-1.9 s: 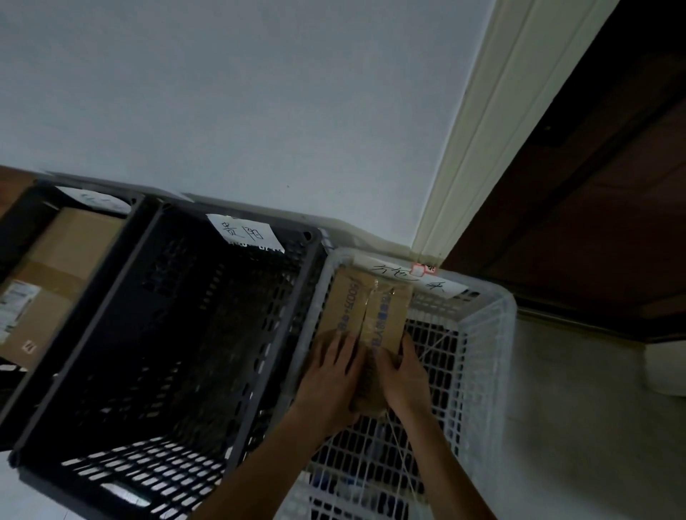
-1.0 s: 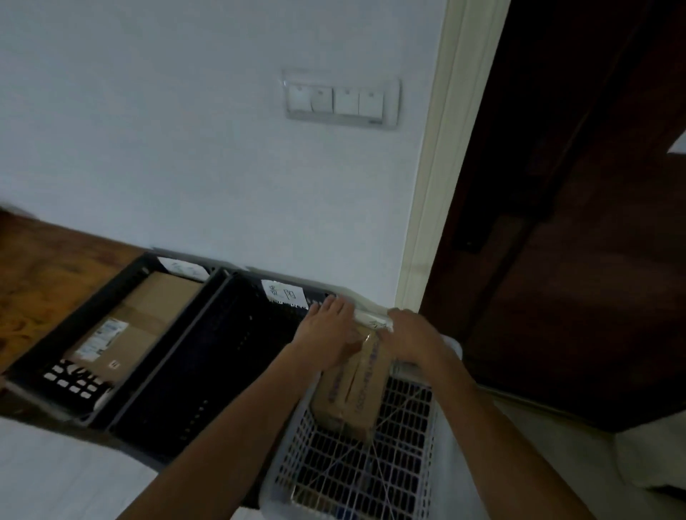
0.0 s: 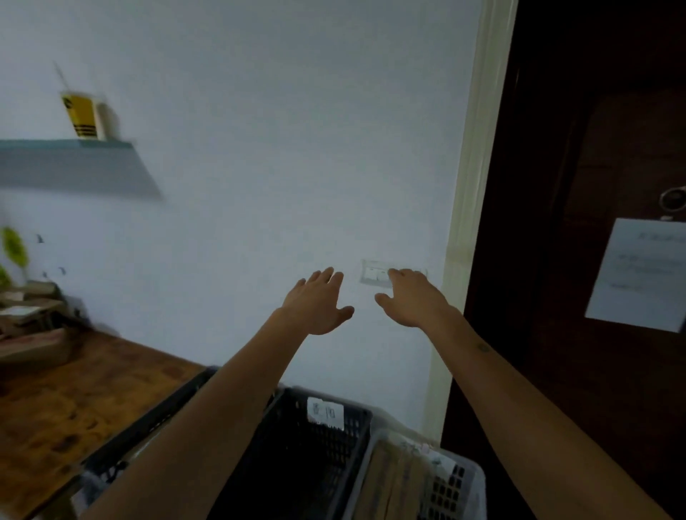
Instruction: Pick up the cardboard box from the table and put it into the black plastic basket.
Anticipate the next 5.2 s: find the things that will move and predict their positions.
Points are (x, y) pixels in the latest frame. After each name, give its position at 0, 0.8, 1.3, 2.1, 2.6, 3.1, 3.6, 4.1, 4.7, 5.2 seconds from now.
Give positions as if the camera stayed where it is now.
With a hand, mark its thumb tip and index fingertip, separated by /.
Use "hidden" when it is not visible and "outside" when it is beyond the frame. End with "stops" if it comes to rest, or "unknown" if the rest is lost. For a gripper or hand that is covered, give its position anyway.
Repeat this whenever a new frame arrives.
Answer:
left hand: (352, 305)/(338, 268) (49, 275)/(22, 236) outside outside outside outside outside outside outside outside
right hand: (376, 292)/(391, 270) (64, 267)/(86, 238) outside outside outside outside outside outside outside outside

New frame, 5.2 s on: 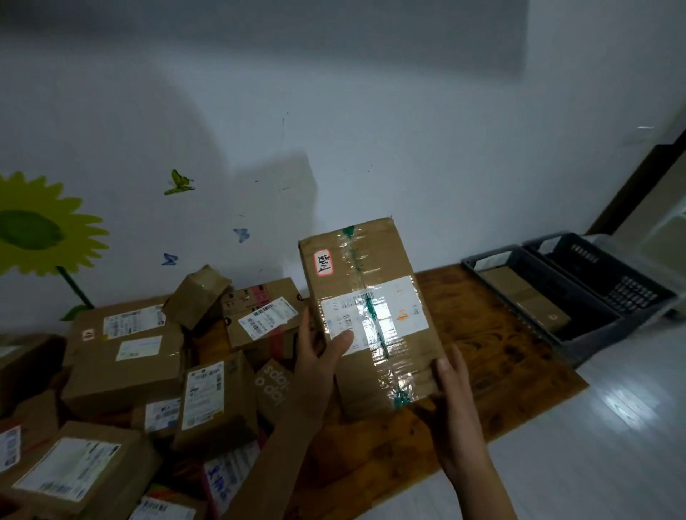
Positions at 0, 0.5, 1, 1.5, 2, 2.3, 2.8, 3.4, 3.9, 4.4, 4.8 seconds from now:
cardboard box with green-printed tape: (372, 317) (392, 327) (408, 339) (400, 326) (379, 363) (379, 362) (382, 366) (388, 362) (390, 361) (393, 359) (396, 359)
left hand: (360, 332)/(324, 301) (356, 326)/(352, 290) (345, 312)/(349, 290) (328, 323)/(307, 299) (331, 308)/(294, 276) (338, 299)/(291, 288) (340, 313)/(296, 294) (345, 326)/(301, 284) (343, 336)/(306, 289) (352, 351)/(308, 283) (354, 367)/(302, 276)
right hand: (438, 357)/(449, 335) (450, 363)/(446, 322) (452, 369)/(459, 334) (487, 355)/(484, 342) (462, 357)/(458, 324) (463, 362)/(462, 321) (468, 364)/(461, 324) (470, 360)/(464, 326) (476, 361)/(465, 327) (479, 362)/(466, 329) (481, 361)/(470, 329)

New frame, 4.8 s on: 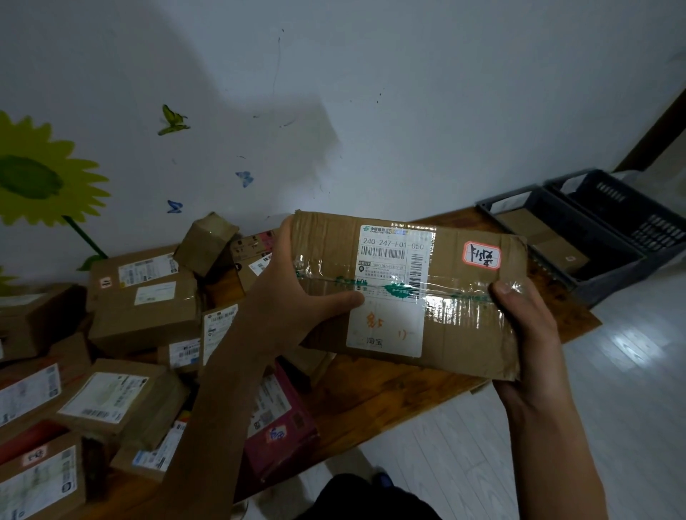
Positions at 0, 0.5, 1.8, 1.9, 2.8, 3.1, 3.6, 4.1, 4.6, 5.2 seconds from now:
cardboard box with green-printed tape: (405, 294) (407, 297) (400, 304) (417, 300) (535, 259) (557, 225) (581, 225) (596, 212) outside outside
left hand: (362, 296)/(303, 208) (359, 311)/(299, 212) (367, 255)/(321, 242) (384, 260)/(342, 237) (540, 258)/(479, 256) (543, 212)/(535, 212) (527, 168)/(527, 188) (555, 231)/(519, 201) (650, 235)/(621, 198) outside
right hand: (495, 288)/(483, 258) (498, 292)/(485, 263) (459, 306)/(468, 279) (486, 302)/(490, 277) (604, 296)/(608, 290) (661, 270)/(629, 279) (624, 240)/(615, 260) (616, 235)/(610, 251) outside outside

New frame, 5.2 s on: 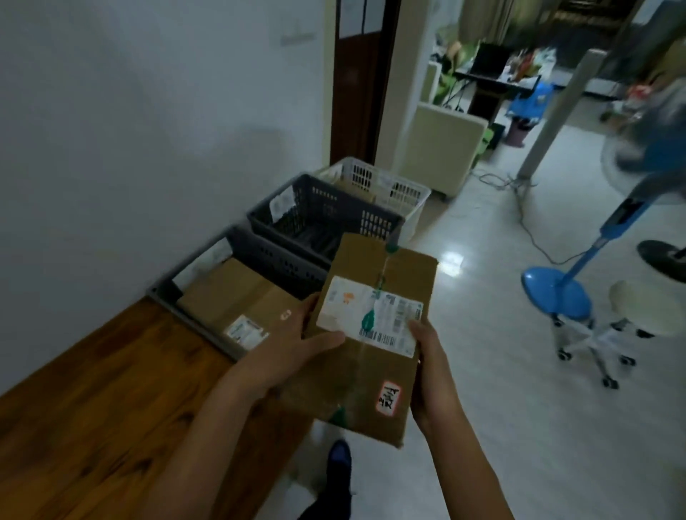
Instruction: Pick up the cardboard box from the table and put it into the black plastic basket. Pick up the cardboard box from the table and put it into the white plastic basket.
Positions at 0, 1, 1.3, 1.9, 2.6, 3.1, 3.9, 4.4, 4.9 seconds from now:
cardboard box with green-printed tape: (364, 335) (376, 160) (352, 162) (304, 207) (300, 221) (298, 221) (301, 218) (325, 175) (325, 175)
left hand: (352, 326)/(333, 295) (375, 184)/(351, 182) (359, 186)/(338, 187) (304, 228)/(287, 238) (324, 240)/(306, 232) (323, 243)/(304, 229) (324, 239)/(301, 229) (299, 183)/(280, 173) (228, 104)/(189, 82)
right hand: (405, 318)/(394, 311) (374, 171)/(377, 166) (348, 175)/(354, 166) (298, 228)/(303, 212) (303, 226)/(300, 224) (303, 224)/(297, 226) (304, 222)/(301, 224) (297, 173)/(291, 176) (219, 89)/(194, 83)

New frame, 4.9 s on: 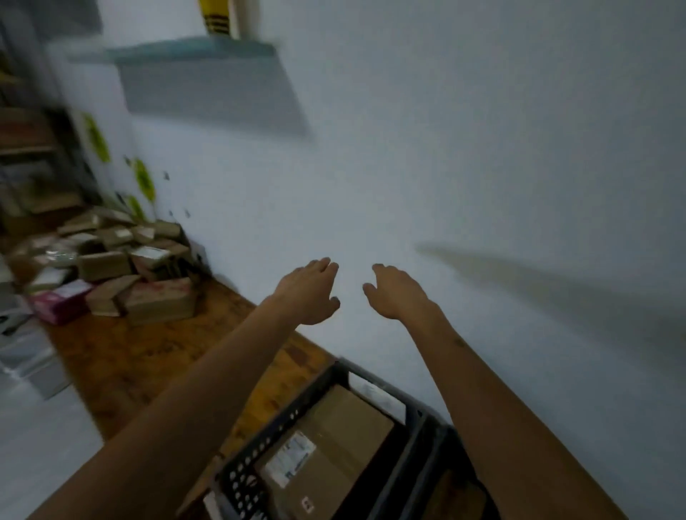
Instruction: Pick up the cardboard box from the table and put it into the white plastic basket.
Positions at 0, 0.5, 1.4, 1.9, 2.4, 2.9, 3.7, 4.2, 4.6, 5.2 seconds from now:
cardboard box with red dots: (161, 301) (161, 301) (161, 301) (161, 301) (162, 305) (125, 275) (73, 235) (44, 223) (57, 227) (40, 251)
left hand: (340, 294)/(336, 258) outside (40, 226)/(45, 224) (108, 259)/(112, 263) (131, 277)/(137, 281) (64, 239)/(90, 234) outside/(35, 183) outside/(5, 189) (12, 191)/(46, 180) (7, 205)/(41, 199)
right hand: (366, 282)/(376, 266) (57, 192)/(83, 178) (95, 217)/(109, 218) (144, 257)/(158, 270) (140, 279)/(149, 296) (98, 252)/(113, 267) (29, 222)/(44, 218) outside/(7, 195) outside/(32, 197) (13, 188)/(39, 193)

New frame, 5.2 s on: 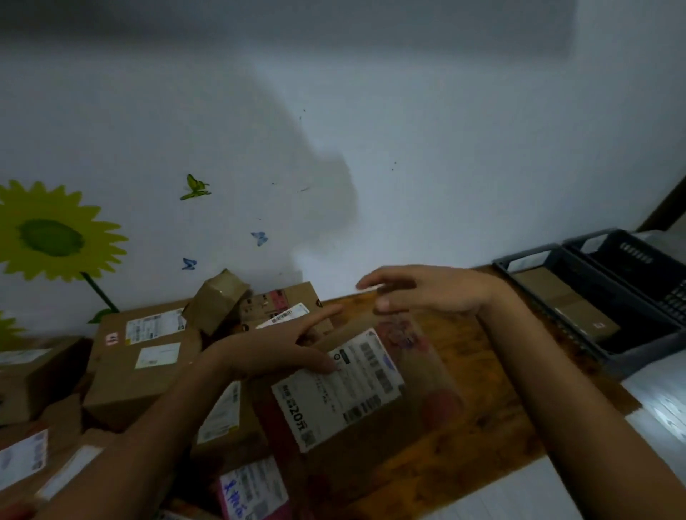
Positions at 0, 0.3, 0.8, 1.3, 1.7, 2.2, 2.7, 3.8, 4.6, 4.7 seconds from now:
cardboard box with red dots: (354, 402) (355, 350) (372, 357) (376, 363) (371, 364) (373, 363) (374, 363) (383, 353) (391, 352) (391, 353)
left hand: (341, 364)/(347, 306) (325, 347)/(310, 316) (333, 300)/(325, 297) (326, 312)/(328, 306) (319, 321)/(322, 307) (326, 327)/(327, 310) (326, 340)/(326, 308) (345, 379)/(328, 304) (350, 403)/(333, 310) (350, 401)/(334, 313)
right hand: (372, 305)/(356, 292) (404, 326)/(406, 301) (410, 354)/(397, 322) (414, 356)/(403, 323) (409, 356)/(396, 326) (411, 358)/(400, 329) (413, 360)/(400, 334) (426, 354)/(410, 335) (436, 353)/(416, 337) (437, 355)/(417, 339)

